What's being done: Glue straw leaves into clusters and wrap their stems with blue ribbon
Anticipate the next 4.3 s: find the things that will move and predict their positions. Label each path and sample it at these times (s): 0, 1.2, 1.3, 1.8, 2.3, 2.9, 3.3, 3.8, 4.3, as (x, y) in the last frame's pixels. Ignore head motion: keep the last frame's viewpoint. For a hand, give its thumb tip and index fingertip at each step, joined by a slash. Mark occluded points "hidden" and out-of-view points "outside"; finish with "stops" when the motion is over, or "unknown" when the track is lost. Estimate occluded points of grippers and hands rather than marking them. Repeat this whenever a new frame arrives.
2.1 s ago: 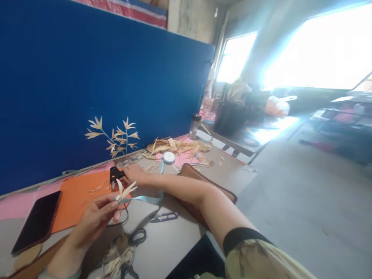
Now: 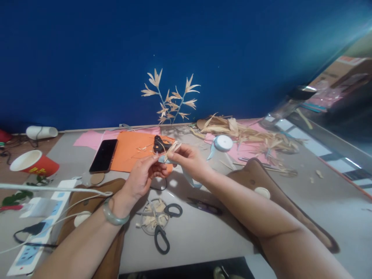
light blue ribbon strip: (195, 183) (197, 184) (197, 184) (196, 185) (194, 185) (187, 183) (210, 161) stops
left hand: (159, 155)/(164, 162) (166, 162)/(166, 166) (166, 162)/(166, 166) (167, 162)/(165, 164) (166, 161)/(164, 162) (161, 163)/(161, 162) (162, 166)/(164, 164) (165, 166)/(165, 165) (168, 164)/(165, 164)
right hand: (168, 154)/(171, 159) (168, 157)/(176, 162) (167, 158)/(175, 163) (166, 158)/(174, 164) (168, 157)/(170, 163) (168, 165)/(175, 135) (171, 167)/(171, 159) (171, 163)/(169, 164) (170, 160)/(175, 147)

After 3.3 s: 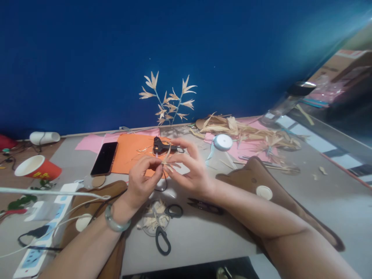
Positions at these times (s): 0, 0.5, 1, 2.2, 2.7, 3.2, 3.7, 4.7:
right hand: (169, 168)/(168, 160) (169, 164)/(167, 165) (167, 161)/(173, 148) (165, 161)/(166, 162) (165, 162)/(168, 165) stops

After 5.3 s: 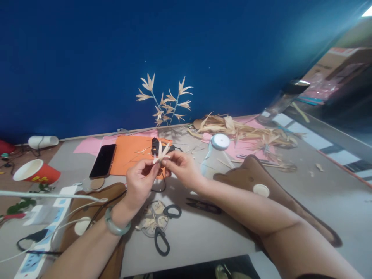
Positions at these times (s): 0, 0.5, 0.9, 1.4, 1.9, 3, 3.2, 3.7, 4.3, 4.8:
left hand: (160, 165)/(158, 164) (157, 167)/(155, 170) (158, 170)/(160, 168) (160, 175)/(163, 164) (156, 173)/(163, 163) (162, 166)/(162, 164) (162, 166)/(160, 164) (159, 164)/(155, 162) (161, 170)/(149, 156) (155, 170)/(157, 167)
right hand: (161, 161)/(164, 163) (160, 167)/(157, 168) (161, 164)/(164, 167) (163, 162)/(164, 164) (164, 163)/(165, 164) (163, 163)/(164, 164) (163, 163)/(164, 164) (162, 165)/(162, 166) stops

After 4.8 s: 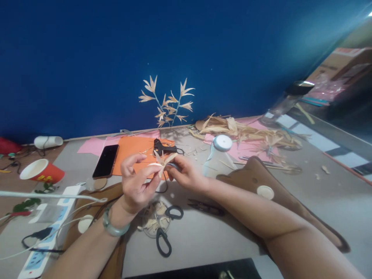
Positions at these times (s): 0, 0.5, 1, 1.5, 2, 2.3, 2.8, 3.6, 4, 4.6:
straw leaf cluster: (162, 163) (163, 161) (163, 161) (164, 161) (165, 154) (164, 155) (164, 159) stops
left hand: (157, 170)/(159, 167) (156, 168)/(149, 157) (158, 167)/(158, 166) (160, 174)/(162, 170) (166, 164)/(166, 166) (165, 164)/(164, 171) (164, 167)/(162, 174) (164, 167)/(158, 168) (165, 168)/(161, 170) (164, 166)/(159, 168)

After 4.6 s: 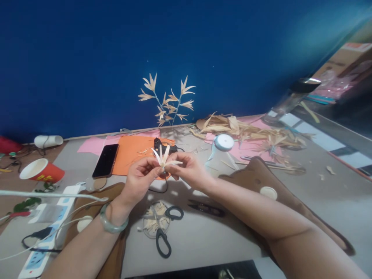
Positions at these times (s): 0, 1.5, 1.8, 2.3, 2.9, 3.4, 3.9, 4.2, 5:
straw leaf cluster: (163, 161) (159, 155) stops

